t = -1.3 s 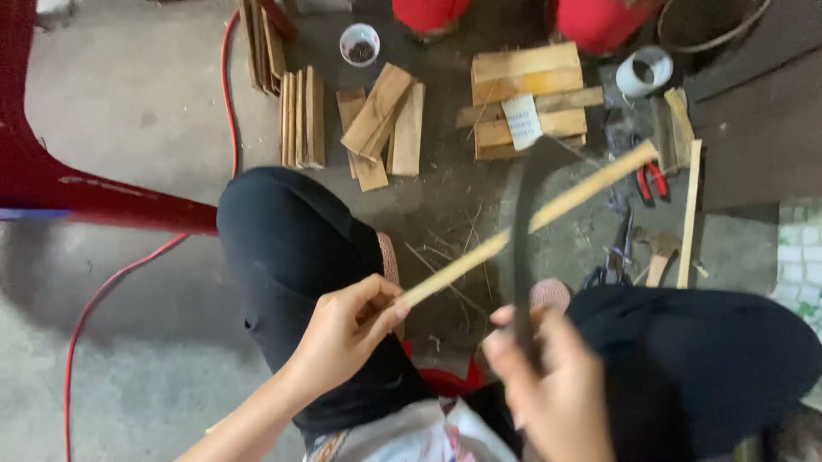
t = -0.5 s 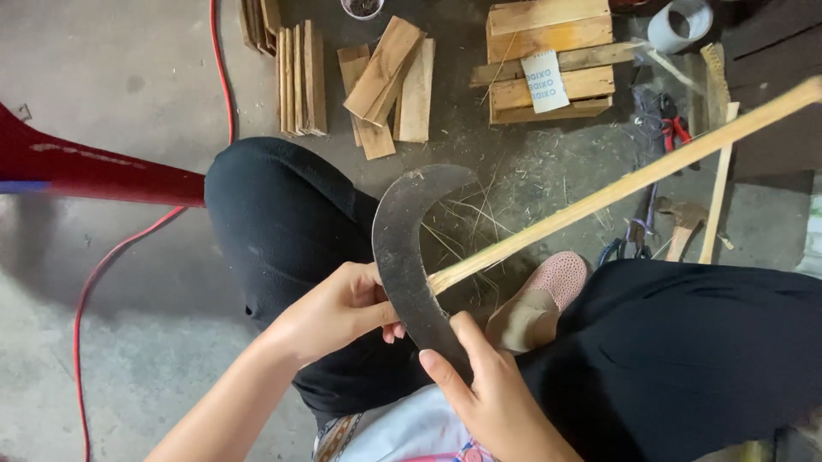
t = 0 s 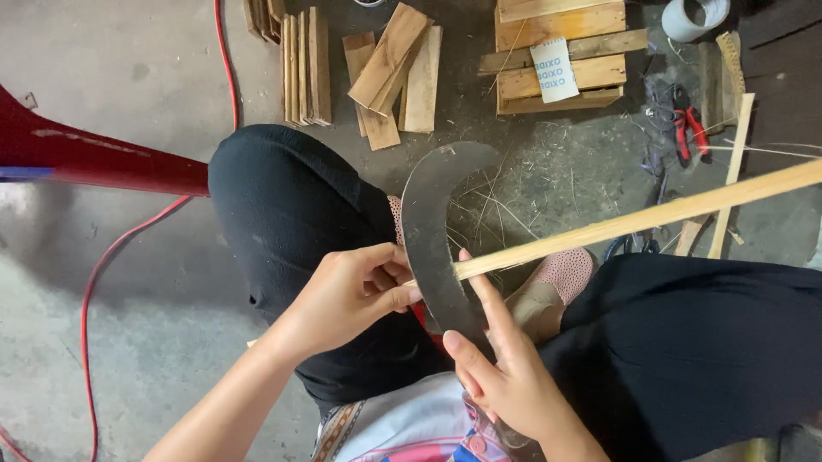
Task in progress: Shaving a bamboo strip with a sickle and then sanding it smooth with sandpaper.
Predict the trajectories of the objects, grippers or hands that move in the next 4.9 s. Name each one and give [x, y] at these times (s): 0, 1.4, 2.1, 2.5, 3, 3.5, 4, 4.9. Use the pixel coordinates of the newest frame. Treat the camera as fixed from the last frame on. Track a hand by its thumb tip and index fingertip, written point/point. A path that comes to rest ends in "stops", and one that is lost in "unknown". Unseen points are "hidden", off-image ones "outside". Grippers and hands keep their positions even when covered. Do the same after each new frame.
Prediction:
long bamboo strip: [488, 263] [501, 250] [500, 242] [490, 251] [507, 239] [475, 247] [494, 244] [459, 246]
curved sickle: [447, 298] [467, 285] [477, 274] [527, 279] [454, 293] [519, 270] [482, 279] [493, 272]
left hand: [422, 292]/[422, 283] [407, 293]/[422, 287] [394, 290]/[410, 286] [387, 288]/[394, 294] [425, 281]/[422, 300] [398, 266]/[404, 300] [392, 266]/[392, 301] [378, 265]/[383, 298]
right hand: [446, 338]/[462, 255] [466, 329]/[490, 263] [482, 323]/[504, 260] [520, 310]/[542, 243] [457, 341]/[478, 266] [511, 309]/[536, 237] [482, 331]/[507, 257] [496, 321]/[515, 252]

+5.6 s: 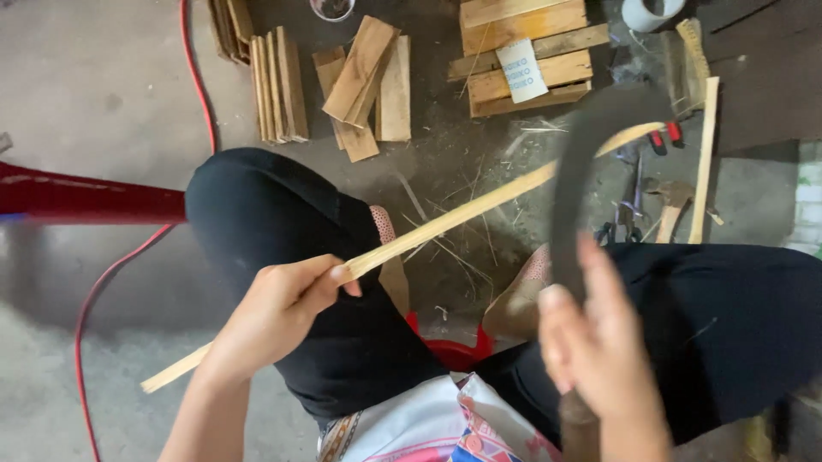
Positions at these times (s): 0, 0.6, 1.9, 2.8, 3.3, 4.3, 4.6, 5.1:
long bamboo strip: [411, 240] [458, 227] [478, 251] [486, 243] [488, 244] [492, 247] [486, 246] [483, 216]
curved sickle: [566, 257] [422, 299] [516, 263] [519, 265] [517, 268] [521, 273] [519, 270] [483, 303]
left hand: [340, 269]/[351, 301] [389, 271]/[400, 270] [439, 274]/[428, 274] [459, 258]/[465, 248] [453, 256]/[475, 245] [459, 262]/[481, 256] [458, 256]/[479, 256] [443, 243]/[462, 237]
right hand: [553, 298]/[576, 233] [428, 343]/[438, 269] [515, 286]/[511, 224] [523, 295]/[518, 236] [522, 298]/[515, 233] [522, 296]/[514, 232] [522, 293]/[513, 241] [503, 361]/[472, 268]

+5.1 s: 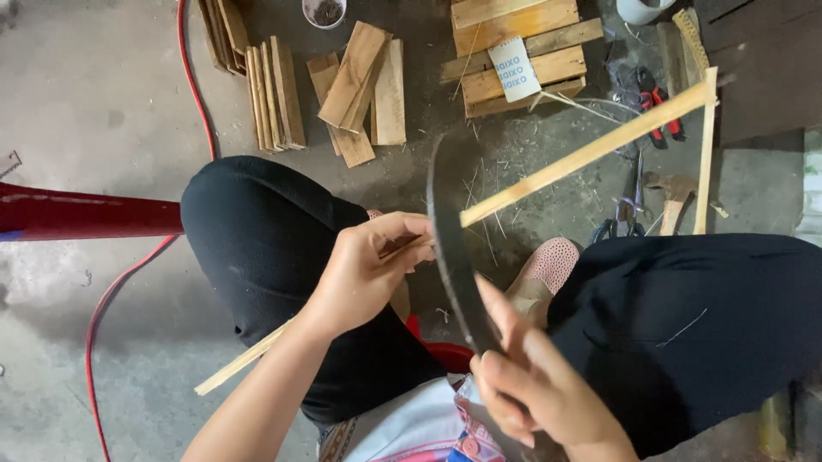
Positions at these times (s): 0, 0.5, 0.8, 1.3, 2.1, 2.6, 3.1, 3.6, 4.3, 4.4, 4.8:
long bamboo strip: [467, 218] [457, 204] [462, 198] [376, 162] [438, 198] [430, 182] [472, 163] [472, 175] [482, 252] [484, 258] [486, 250]
curved sickle: [467, 305] [457, 333] [459, 342] [468, 327] [463, 331] [470, 325] [488, 323] [477, 324] [473, 315] [473, 313] [481, 306]
left hand: [429, 246]/[447, 240] [425, 228]/[441, 226] [420, 229]/[440, 221] [356, 200]/[370, 178] [407, 229]/[419, 219] [403, 221]/[419, 201] [447, 219]/[463, 196] [452, 219]/[463, 195] [438, 278]/[446, 285] [438, 282]/[447, 287] [446, 277]/[446, 272]
right hand: [485, 365]/[459, 270] [479, 393]/[443, 306] [495, 407]/[441, 312] [494, 370]/[456, 303] [503, 399]/[434, 305] [513, 398]/[438, 304] [531, 404]/[454, 296] [506, 384]/[462, 290] [475, 357]/[486, 264] [480, 354]/[491, 265] [482, 338]/[487, 260]

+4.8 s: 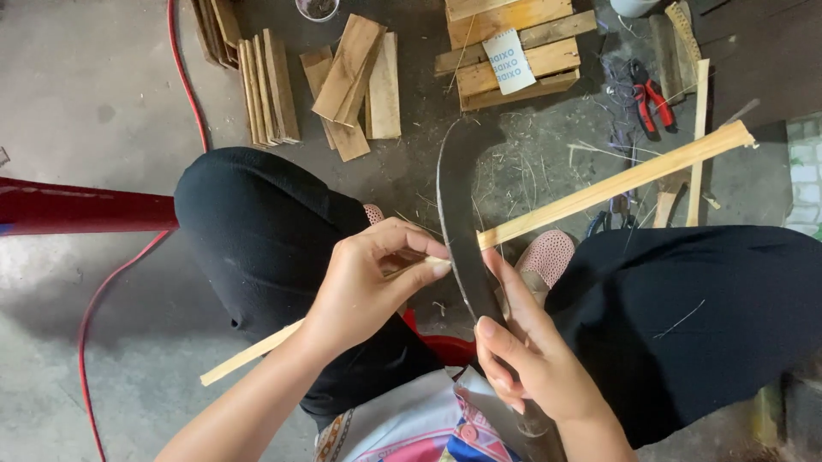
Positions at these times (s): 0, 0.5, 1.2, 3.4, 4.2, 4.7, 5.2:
long bamboo strip: [485, 239] [490, 230] [429, 231] hidden [389, 98] [369, 77] [513, 102]
curved sickle: [480, 295] [491, 290] [475, 313] [692, 271] [549, 240] [565, 274] [659, 216]
left hand: [445, 266]/[446, 261] [446, 250]/[448, 257] [422, 233]/[430, 232] unknown
right hand: [482, 326]/[486, 249] [487, 320]/[490, 244] [475, 350]/[477, 263] [617, 334]/[611, 233] [523, 272]/[515, 203] [532, 282]/[534, 232] outside

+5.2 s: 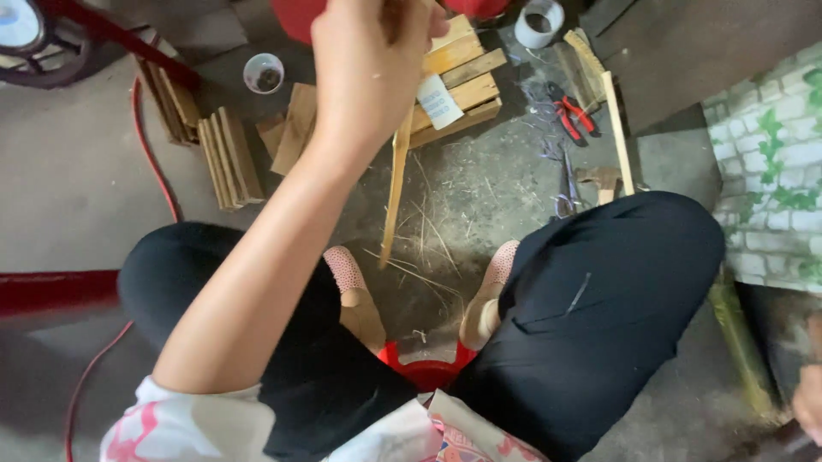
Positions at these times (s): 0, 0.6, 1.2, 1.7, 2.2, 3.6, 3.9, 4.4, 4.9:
long bamboo strip: [402, 135] [497, 170] [509, 162] [506, 141] stops
curved sickle: [569, 222] [625, 188] [556, 119] [551, 114] [547, 145] stops
short wooden plank: [295, 128] [295, 128] [295, 128] [295, 128] [306, 121] [396, 154] [408, 146] [419, 197] [422, 179]
piece of sandpaper: [438, 101] [438, 101] [438, 101] [438, 101] [438, 101] [756, 132] [454, 99] [447, 170] [491, 173]
left hand: [415, 2]/[427, 6] [512, 130]/[514, 125] [538, 131]/[534, 99] [468, 107]/[466, 82] [316, 139]/[287, 135] [367, 149]/[407, 148] [372, 151]/[393, 132] [386, 184]/[410, 168] [392, 170]/[406, 155]
right hand: outside/[817, 326] [622, 195]/[640, 190] [552, 137]/[577, 109] [544, 119]/[568, 76] [445, 134]/[445, 87] [698, 151]/[733, 87] [463, 110]/[459, 75] [433, 196]/[442, 174] [504, 166]/[493, 154]

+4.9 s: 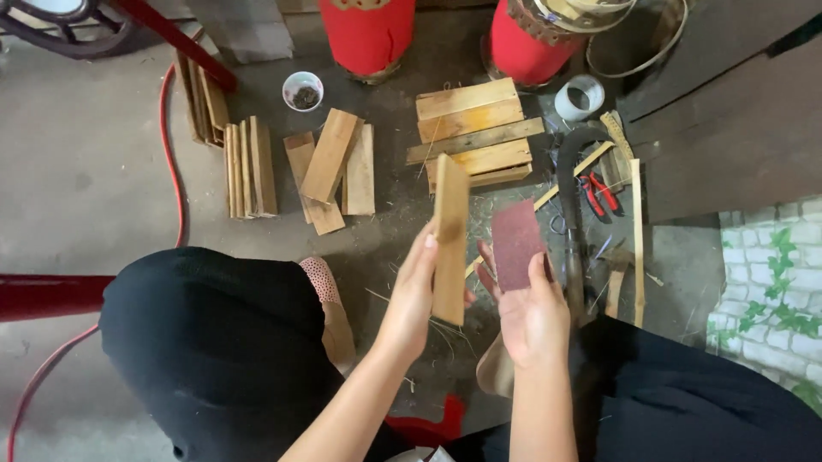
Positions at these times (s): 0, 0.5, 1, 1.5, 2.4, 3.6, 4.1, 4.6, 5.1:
short wooden plank: [450, 239] [463, 247] [446, 241] [459, 248] [459, 243] [466, 244] [460, 249] [452, 243] [445, 236]
piece of sandpaper: [518, 244] [507, 235] [501, 231] [493, 238] [511, 236] [484, 239] [512, 234] [494, 235] [489, 244]
left hand: [429, 235]/[441, 215] [442, 244]/[456, 227] [429, 244]/[440, 221] [438, 252]/[449, 229] [434, 250]/[454, 235] [454, 243]/[477, 240] [441, 249]/[474, 270] [430, 247]/[460, 263] [425, 238]/[452, 253]
right hand: [538, 248]/[528, 233] [523, 249]/[504, 239] [521, 229]/[486, 222] [508, 240]/[476, 243] [533, 254]/[486, 240] [460, 262]/[481, 215] [504, 255]/[508, 214] [487, 267]/[471, 233] [488, 272]/[468, 237]

